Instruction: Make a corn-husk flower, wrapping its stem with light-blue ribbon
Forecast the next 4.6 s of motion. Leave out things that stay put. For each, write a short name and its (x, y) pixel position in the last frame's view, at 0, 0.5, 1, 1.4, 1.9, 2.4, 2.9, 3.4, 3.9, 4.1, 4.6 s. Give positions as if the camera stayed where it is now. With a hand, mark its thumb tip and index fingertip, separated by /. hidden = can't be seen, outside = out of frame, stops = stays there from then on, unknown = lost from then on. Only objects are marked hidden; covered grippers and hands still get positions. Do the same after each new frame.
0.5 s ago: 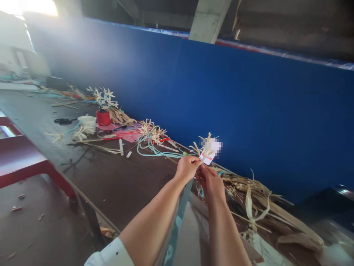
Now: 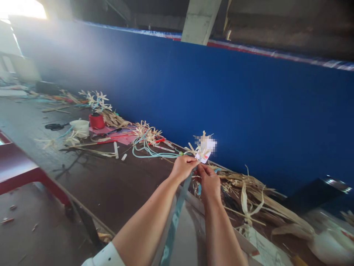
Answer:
corn-husk flower on a thin stem: (201, 151) (211, 153) (213, 154) (218, 155) (225, 155) (212, 153) (208, 153) (208, 152) (209, 150) (207, 149) (204, 150)
long light-blue ribbon: (177, 210) (183, 211) (175, 218) (169, 227) (177, 205) (176, 213) (175, 217) (175, 217) (177, 211) stops
left hand: (199, 161)/(199, 161) (205, 168)/(202, 171) (193, 165)/(197, 163) (196, 171)/(200, 167) (202, 165)/(202, 170) (205, 167)/(204, 165) (202, 167)/(203, 166) (201, 164)/(202, 165) (205, 164)/(206, 163) (203, 164)/(204, 162) (202, 162)/(202, 162)
right hand: (199, 164)/(197, 164) (207, 164)/(205, 164) (209, 165)/(208, 165) (214, 165)/(213, 166) (220, 166)/(218, 167) (211, 166)/(209, 167) (206, 166)/(205, 166) (204, 166)/(205, 166) (206, 167)/(204, 165) (204, 167)/(202, 165) (203, 165)/(201, 166)

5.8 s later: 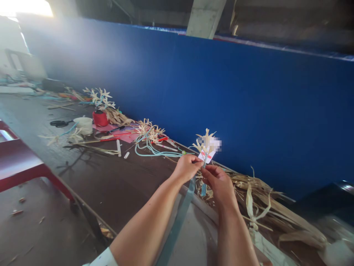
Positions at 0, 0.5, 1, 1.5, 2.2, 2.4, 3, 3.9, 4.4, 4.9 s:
corn-husk flower on a thin stem: (206, 151) (209, 152) (215, 154) (213, 153) (217, 158) (217, 158) (216, 156) (218, 156) (218, 156) (220, 154)
long light-blue ribbon: (181, 214) (181, 211) (184, 214) (182, 214) (183, 215) (182, 215) (185, 216) (187, 218) stops
left hand: (203, 162)/(203, 164) (208, 165)/(207, 165) (211, 167)/(209, 170) (208, 165)/(206, 166) (212, 169)/(208, 170) (213, 169)/(209, 170) (214, 169)/(210, 172) stops
right hand: (204, 169)/(205, 166) (206, 170)/(205, 169) (210, 173)/(207, 171) (213, 166)/(211, 164) (212, 167)/(211, 169) (212, 167)/(212, 169) (215, 168)/(214, 169) (215, 167)/(213, 167) (216, 166)/(215, 168) (217, 166)/(214, 166)

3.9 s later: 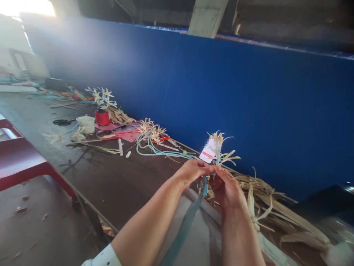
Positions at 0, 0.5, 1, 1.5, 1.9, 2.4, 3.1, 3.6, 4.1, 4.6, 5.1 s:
long light-blue ribbon: (189, 217) (189, 218) (188, 219) (184, 216) (183, 214) (183, 210) (191, 211) (188, 211) stops
right hand: (216, 167)/(215, 167) (218, 166)/(217, 168) (219, 166)/(216, 165) (220, 165)/(215, 168) (216, 166)/(218, 171) (218, 167)/(221, 174) (221, 165)/(218, 170) (222, 165)/(217, 169) (217, 168)/(218, 170) (219, 168)/(219, 172) (219, 167)/(217, 170)

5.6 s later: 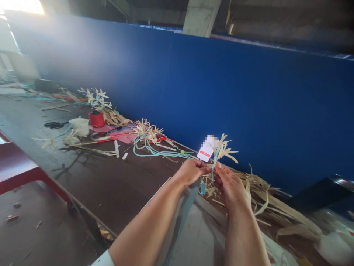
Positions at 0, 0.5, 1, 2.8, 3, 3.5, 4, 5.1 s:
long light-blue ribbon: (185, 211) (186, 211) (183, 212) (183, 214) (183, 214) (177, 213) (183, 213) (185, 213)
right hand: (215, 166)/(212, 169) (215, 167)/(215, 171) (215, 168)/(217, 175) (215, 168)/(214, 168) stops

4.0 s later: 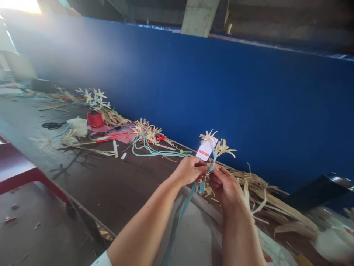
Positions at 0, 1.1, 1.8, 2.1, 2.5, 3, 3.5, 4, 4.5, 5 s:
corn-husk flower on a thin stem: (216, 152) (218, 158) (227, 158) (227, 157) (229, 155) (227, 154) (221, 153) (217, 154) (203, 155) (205, 151)
long light-blue ribbon: (182, 211) (184, 212) (180, 212) (176, 209) (180, 211) (181, 210) (182, 208) (184, 201) (186, 192) (187, 189)
left hand: (211, 167)/(208, 171) (209, 171)/(209, 174) (210, 168)/(212, 167) (209, 168)/(210, 169) (213, 169)/(211, 172) (217, 172)/(212, 174) (215, 169)/(212, 169) (206, 170)/(204, 172) (202, 167)/(200, 169) (203, 162)/(201, 165)
right hand: (214, 167)/(213, 167) (212, 167)/(212, 168) (218, 168)/(219, 167) (220, 169)/(218, 166) (220, 169)/(218, 167) (218, 169)/(214, 167) (216, 165)/(213, 167) (207, 167)/(208, 170) (202, 163)/(202, 166) (205, 159)/(205, 162)

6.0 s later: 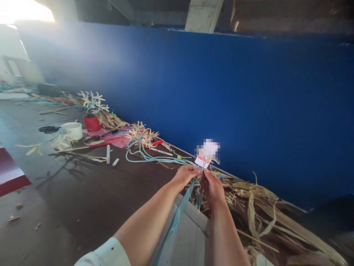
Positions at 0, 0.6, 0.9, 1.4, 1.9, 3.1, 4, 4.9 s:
corn-husk flower on a thin stem: (206, 160) (208, 162) (210, 163) (207, 161) (205, 159) (210, 165) (218, 165) (217, 163)
long light-blue ribbon: (179, 211) (178, 217) (176, 221) (175, 220) (176, 220) (174, 225) (170, 229) (167, 217)

